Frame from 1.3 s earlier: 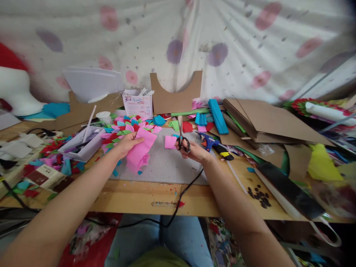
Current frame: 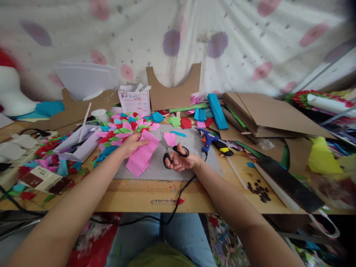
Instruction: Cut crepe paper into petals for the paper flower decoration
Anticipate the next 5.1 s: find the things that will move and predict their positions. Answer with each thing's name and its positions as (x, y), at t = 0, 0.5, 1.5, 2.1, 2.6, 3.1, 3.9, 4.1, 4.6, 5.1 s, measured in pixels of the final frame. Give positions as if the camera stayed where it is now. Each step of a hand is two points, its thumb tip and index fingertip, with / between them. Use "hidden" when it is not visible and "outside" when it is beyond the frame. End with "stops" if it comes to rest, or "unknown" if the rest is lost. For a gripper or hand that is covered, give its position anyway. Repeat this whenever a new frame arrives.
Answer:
large pink crepe paper strip: (142, 154) (146, 152) (145, 153) (147, 153) (147, 153) (152, 151) (151, 154) (151, 152) (146, 150) (144, 148)
black-handled scissors: (171, 152) (172, 147) (170, 148) (172, 146) (171, 148) (176, 144) (174, 146) (176, 144) (196, 136) (191, 142)
left hand: (151, 142)/(148, 139) (153, 141)/(151, 139) (153, 144)/(151, 141) (155, 143)/(152, 140) (155, 144)/(153, 141) (158, 143)/(156, 141) (158, 146)/(157, 142) (158, 146)/(157, 143) (151, 141)/(149, 138) (150, 134)/(148, 135)
right hand: (176, 140)/(168, 165) (181, 138)/(171, 160) (178, 141)/(171, 162) (178, 140)/(176, 156) (177, 141)/(173, 159) (179, 137)/(177, 154) (176, 136)/(172, 156) (179, 135)/(178, 151) (190, 139)/(194, 145) (185, 138)/(189, 138)

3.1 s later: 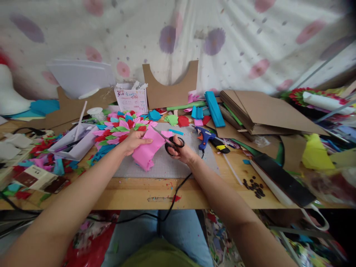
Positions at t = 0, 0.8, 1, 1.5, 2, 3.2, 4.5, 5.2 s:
large pink crepe paper strip: (148, 149) (147, 153) (147, 151) (142, 149) (140, 147) (164, 147) (157, 150) (154, 146)
black-handled scissors: (169, 142) (167, 143) (169, 141) (191, 134) (187, 140) stops
left hand: (154, 142)/(152, 139) (154, 144)/(153, 141) (154, 144)/(153, 141) (147, 139)/(145, 137) (146, 132)/(144, 133) (160, 137)/(161, 137) (155, 138)/(157, 138) (151, 136)/(148, 140)
right hand: (175, 135)/(173, 152) (172, 135)/(168, 154) (175, 133)/(174, 149) (186, 138)/(191, 143) (182, 136)/(185, 136) (175, 137)/(171, 136) (171, 142)/(164, 141) (169, 144)/(160, 142)

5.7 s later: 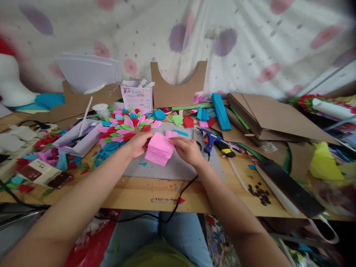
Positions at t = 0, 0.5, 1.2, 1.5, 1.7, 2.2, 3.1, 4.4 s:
large pink crepe paper strip: (160, 149) (159, 150) (163, 149) (166, 145) (167, 145) (168, 144) (164, 146) (140, 138)
left hand: (158, 137)/(155, 137) (164, 137)/(161, 139) (166, 137)/(164, 138) (169, 144)/(167, 143) (169, 147)/(167, 148) (169, 141)/(166, 137) (170, 138)/(166, 135) (144, 134)/(141, 134)
right hand: (176, 145)/(168, 143) (175, 145)/(166, 142) (169, 141)/(170, 141) (173, 138)/(175, 140) (174, 138)/(176, 140) (172, 139)/(175, 141) (170, 143)/(174, 141) (194, 145)/(197, 152)

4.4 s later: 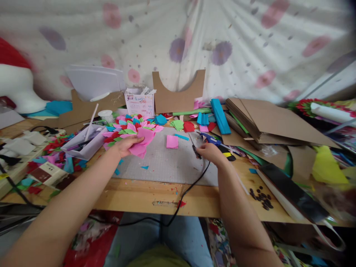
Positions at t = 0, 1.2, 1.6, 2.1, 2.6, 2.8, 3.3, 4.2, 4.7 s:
large pink crepe paper strip: (142, 142) (153, 146) (153, 142) (150, 143) (157, 144) (158, 144) (161, 146) (159, 148) (162, 152)
black-handled scissors: (195, 148) (175, 152) (180, 148) (178, 150) (178, 148) (178, 147) (179, 147) (179, 148) (190, 141)
left hand: (147, 139)/(144, 138) (157, 143)/(155, 140) (157, 140)/(155, 137) (154, 140)/(152, 137) (162, 142)/(160, 139) (162, 142)/(159, 139) (166, 144)/(163, 139) (165, 147)/(162, 144) (165, 150)/(163, 145)
right hand: (194, 149)/(197, 156) (183, 148)/(172, 165) (189, 145)/(181, 160) (187, 147)/(179, 161) (190, 143)/(177, 160) (188, 145)/(180, 159) (191, 144)/(176, 159) (190, 144)/(180, 159) (199, 138)/(190, 152)

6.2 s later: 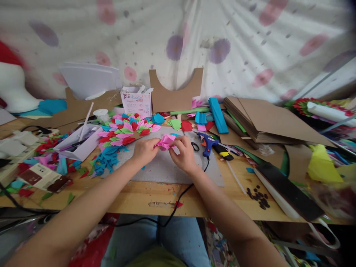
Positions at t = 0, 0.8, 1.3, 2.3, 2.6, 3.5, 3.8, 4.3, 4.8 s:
large pink crepe paper strip: (166, 142) (159, 147) (159, 148) (163, 150) (162, 150) (141, 143) (140, 143) (142, 144) (150, 141)
left hand: (158, 144)/(158, 147) (162, 141)/(159, 142) (162, 144)/(163, 143) (160, 151)/(165, 141) (159, 151)/(166, 142) (136, 147)/(142, 136) (136, 147)/(141, 136) (138, 148)/(142, 139) (148, 148)/(150, 135)
right hand: (170, 147)/(169, 147) (167, 149)/(166, 142) (161, 151)/(160, 144) (162, 150)/(161, 148) (164, 149)/(162, 147) (173, 135)/(174, 137) (173, 135)/(174, 137) (176, 141)/(175, 141) (157, 138)/(154, 142)

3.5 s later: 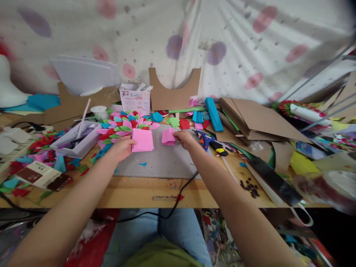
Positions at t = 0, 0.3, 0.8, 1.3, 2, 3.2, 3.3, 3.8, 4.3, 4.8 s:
large pink crepe paper strip: (142, 140) (142, 140) (144, 141) (151, 139) (157, 141) (160, 144) stops
left hand: (138, 144)/(143, 133) (138, 144)/(143, 133) (140, 145)/(144, 136) (150, 144)/(152, 132) (152, 144)/(155, 134) (154, 139)/(160, 136) (154, 139)/(160, 136) (153, 139)/(158, 135) (151, 138)/(158, 134) (158, 136)/(158, 136)
right hand: (173, 133)/(174, 134) (172, 133)/(174, 135) (175, 138)/(174, 139) (158, 136)/(155, 140) (165, 141)/(162, 141) (172, 144)/(167, 147) stops

